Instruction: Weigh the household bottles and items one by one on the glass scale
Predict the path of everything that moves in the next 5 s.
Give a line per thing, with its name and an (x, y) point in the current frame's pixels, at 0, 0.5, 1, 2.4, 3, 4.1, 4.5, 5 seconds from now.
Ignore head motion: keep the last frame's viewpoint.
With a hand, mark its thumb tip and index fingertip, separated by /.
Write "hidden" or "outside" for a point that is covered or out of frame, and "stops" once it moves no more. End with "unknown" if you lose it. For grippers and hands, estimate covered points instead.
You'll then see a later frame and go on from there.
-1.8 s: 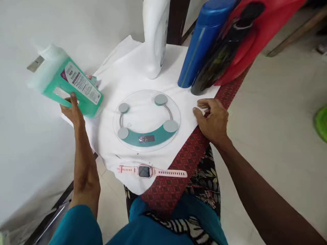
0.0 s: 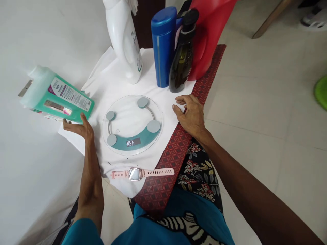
white detergent bottle: (124, 39) (124, 39) (124, 39) (107, 100) (107, 93) (107, 94) (115, 87) outside
left hand: (83, 113)/(65, 116) (127, 82)/(122, 85) (129, 58)/(117, 59) (79, 108)/(84, 124) (69, 130)/(89, 132) (85, 115)/(99, 129) (91, 111)/(97, 128) outside/(9, 144)

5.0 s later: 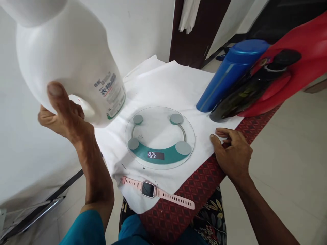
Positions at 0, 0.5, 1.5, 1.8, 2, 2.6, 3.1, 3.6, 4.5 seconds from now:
white detergent bottle: (72, 61) (88, 95) (98, 100) stops
dark olive pump bottle: (248, 90) (248, 90) (248, 90) (248, 90) (248, 90) (241, 103) (170, 128) (157, 129) (155, 129)
left hand: (42, 80)/(59, 115) (71, 100)/(79, 119) (140, 120)/(135, 114) (127, 118)/(129, 116) (129, 121)/(131, 120) (127, 120)/(129, 128) (132, 122)/(135, 126) (134, 122)/(136, 125) (135, 122)/(136, 125)
right hand: (211, 136)/(213, 133) (211, 136)/(214, 133) (210, 137)/(212, 132) (221, 132)/(231, 127) (216, 117)/(242, 110) (217, 109)/(249, 99) (158, 137)/(174, 124) (149, 143)/(163, 123) (146, 143)/(160, 129)

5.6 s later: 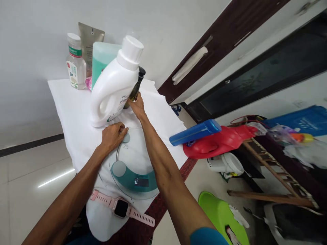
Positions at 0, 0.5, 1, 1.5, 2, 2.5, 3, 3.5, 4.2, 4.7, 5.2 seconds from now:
red OMO detergent bottle: (220, 142) (220, 142) (220, 142) (220, 142) (223, 139) (224, 147) (226, 148) (233, 152) (260, 196) (185, 148) (178, 137)
right hand: (122, 95)/(130, 94) (149, 124)/(156, 116) (188, 156)/(200, 158) (191, 150)/(206, 160) (191, 145)/(203, 148) (192, 152)/(202, 156) (213, 152)/(210, 157) (226, 149)/(222, 158) (253, 206)/(257, 229) (182, 167)/(188, 183) (186, 162)/(176, 164)

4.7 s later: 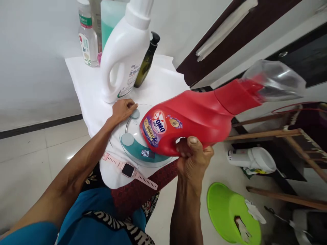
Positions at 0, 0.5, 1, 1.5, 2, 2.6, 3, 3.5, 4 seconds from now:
red OMO detergent bottle: (197, 119) (190, 110) (192, 109) (192, 110) (213, 95) (171, 71) (170, 63) stops
right hand: (189, 134)/(194, 152) (194, 130)/(184, 136) (198, 153)/(190, 155) (190, 126)/(181, 138) (224, 101)/(208, 122) (192, 68)/(177, 84) (181, 73)/(176, 84) (217, 137)/(244, 150) unknown

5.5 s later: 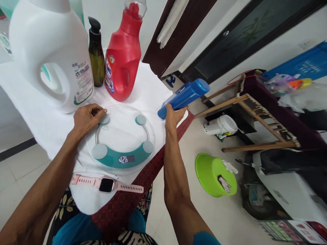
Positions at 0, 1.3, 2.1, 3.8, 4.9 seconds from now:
blue plastic bottle: (183, 97) (147, 108) (141, 107) (138, 107) (213, 105)
right hand: (168, 103)/(179, 100) (127, 122)/(135, 124) (159, 131)/(159, 128) (115, 122)/(130, 114) (171, 115)/(184, 108)

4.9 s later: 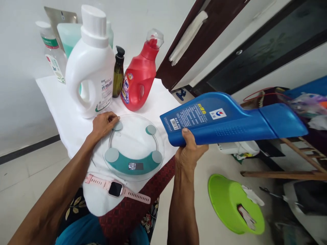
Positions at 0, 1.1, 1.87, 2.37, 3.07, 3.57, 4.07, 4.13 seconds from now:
white detergent bottle: (90, 69) (90, 69) (90, 69) (90, 69) (91, 65) (111, 92) (172, 109) (173, 112)
blue plastic bottle: (225, 121) (164, 83) (160, 86) stops
left hand: (118, 118)/(117, 120) (118, 119)/(118, 121) (115, 116)/(116, 119) (108, 93)/(83, 76) (88, 78)/(77, 76) (99, 103)/(84, 107) (157, 129)/(141, 128) (159, 130)/(143, 129)
right hand: (183, 127)/(195, 121) (148, 94)/(154, 92) (165, 125)/(172, 121) (165, 138)/(166, 137) (165, 136)/(166, 135) (164, 133)/(165, 133) stops

